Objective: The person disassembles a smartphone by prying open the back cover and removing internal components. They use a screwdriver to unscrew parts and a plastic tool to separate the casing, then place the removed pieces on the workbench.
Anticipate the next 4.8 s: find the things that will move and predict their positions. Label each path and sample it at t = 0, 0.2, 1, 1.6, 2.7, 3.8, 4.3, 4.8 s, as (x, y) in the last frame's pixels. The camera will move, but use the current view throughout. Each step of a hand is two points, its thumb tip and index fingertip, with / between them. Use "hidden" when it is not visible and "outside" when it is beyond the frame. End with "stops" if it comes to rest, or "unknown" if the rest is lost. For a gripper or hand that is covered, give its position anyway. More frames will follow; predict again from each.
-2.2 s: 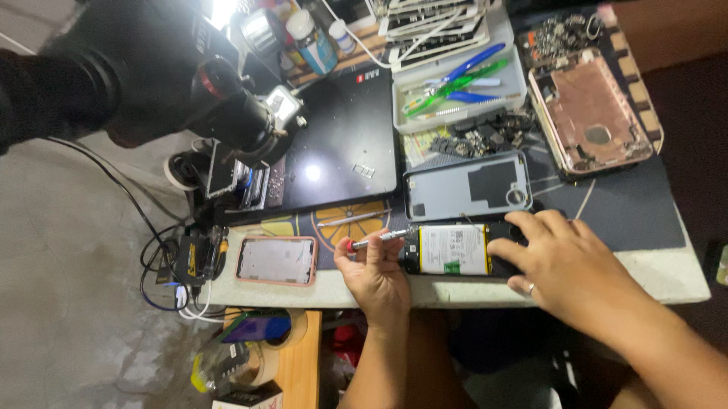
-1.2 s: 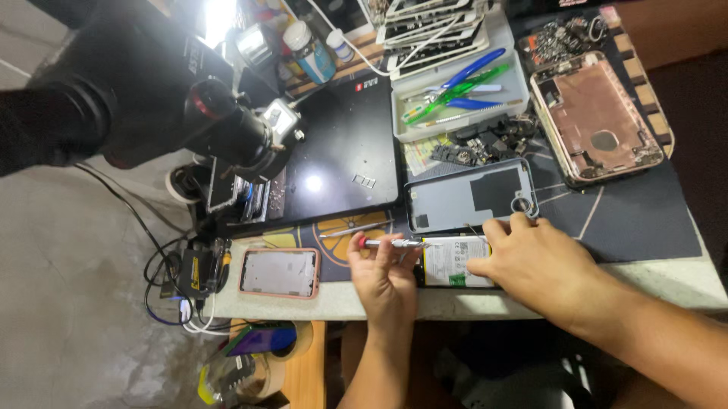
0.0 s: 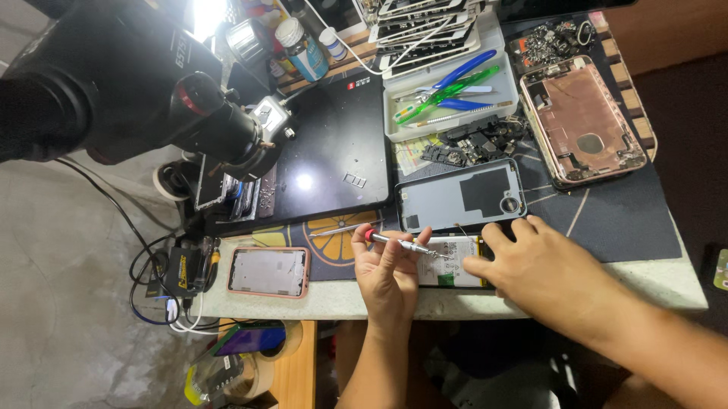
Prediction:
black plastic motherboard cover: hidden (504, 256) (533, 225) (357, 180) (337, 187) (352, 182) (352, 182) (340, 184)
left hand: (391, 241)/(370, 224) (391, 241)/(370, 224) (391, 242)/(370, 224) (396, 247)/(374, 227) (393, 250)/(370, 229) (395, 249)/(370, 230) (395, 250)/(373, 231) (402, 252)/(376, 233)
right hand: (510, 272)/(482, 257) (506, 296)/(484, 244) (546, 252)/(522, 206) (349, 204)/(352, 170) (338, 180)/(336, 183) (372, 151)/(355, 158) (354, 150)/(357, 151) (343, 205)/(339, 183)

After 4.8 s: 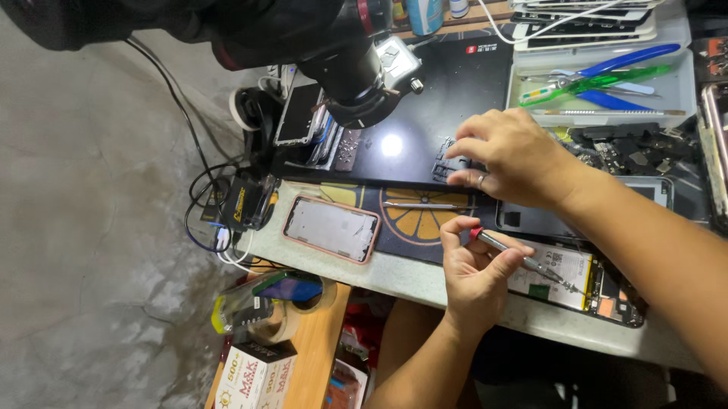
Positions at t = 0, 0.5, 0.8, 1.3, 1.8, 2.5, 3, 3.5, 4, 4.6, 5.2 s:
light blue phone back cover: (586, 209) (586, 209) (586, 209) (586, 209) (586, 209) (586, 209) (586, 209) (586, 209) (586, 209) (570, 209) (603, 154)
right hand: (452, 185)/(451, 160) (491, 171)/(484, 137) (672, 227)/(665, 214) (603, 275)/(605, 264) (610, 276)/(605, 274) (617, 275)/(610, 275) (611, 275)/(608, 275) (614, 275)/(609, 273) (657, 220)/(662, 205) (653, 186)/(656, 194) (702, 171)/(701, 159)

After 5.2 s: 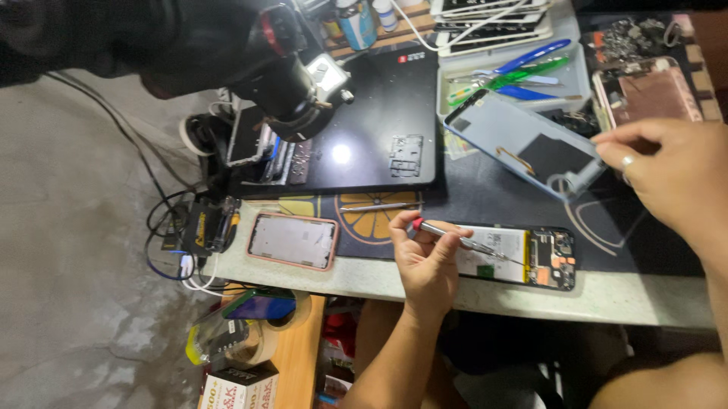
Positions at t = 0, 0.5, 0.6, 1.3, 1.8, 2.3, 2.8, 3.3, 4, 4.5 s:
light blue phone back cover: (524, 144) (401, 75) (391, 76) (376, 91) (404, 88) stops
right hand: (603, 151)/(603, 142) (433, 73)/(432, 73) (418, 75)/(418, 73) (402, 108)/(390, 106) (408, 107)/(401, 99) (398, 110)/(385, 106) (623, 25)/(628, 12) (406, 117)/(396, 99) (434, 112)/(428, 98) (561, 215)/(553, 181)

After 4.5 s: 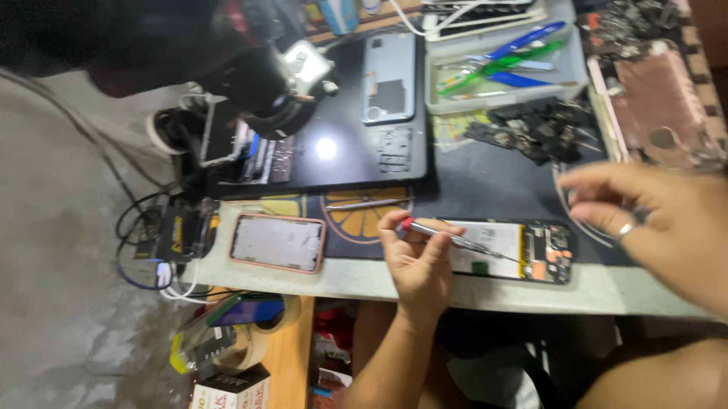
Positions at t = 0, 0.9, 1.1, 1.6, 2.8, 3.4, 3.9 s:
silver screwdriver with red cap: (455, 239) (452, 219) (439, 213) (431, 211) (475, 202) (490, 158) (484, 161)
left hand: (442, 236)/(410, 214) (438, 226)/(433, 218) (417, 228)/(420, 215) (408, 225)/(414, 215) (449, 216)/(450, 201) (469, 154)/(480, 146) (476, 272)/(479, 259)
right hand: (564, 212)/(554, 176) (555, 282)/(556, 243) (539, 278)/(545, 256) (538, 274)/(541, 262) (538, 276)/(546, 263) (546, 284)/(551, 269) (537, 286)/(542, 269)

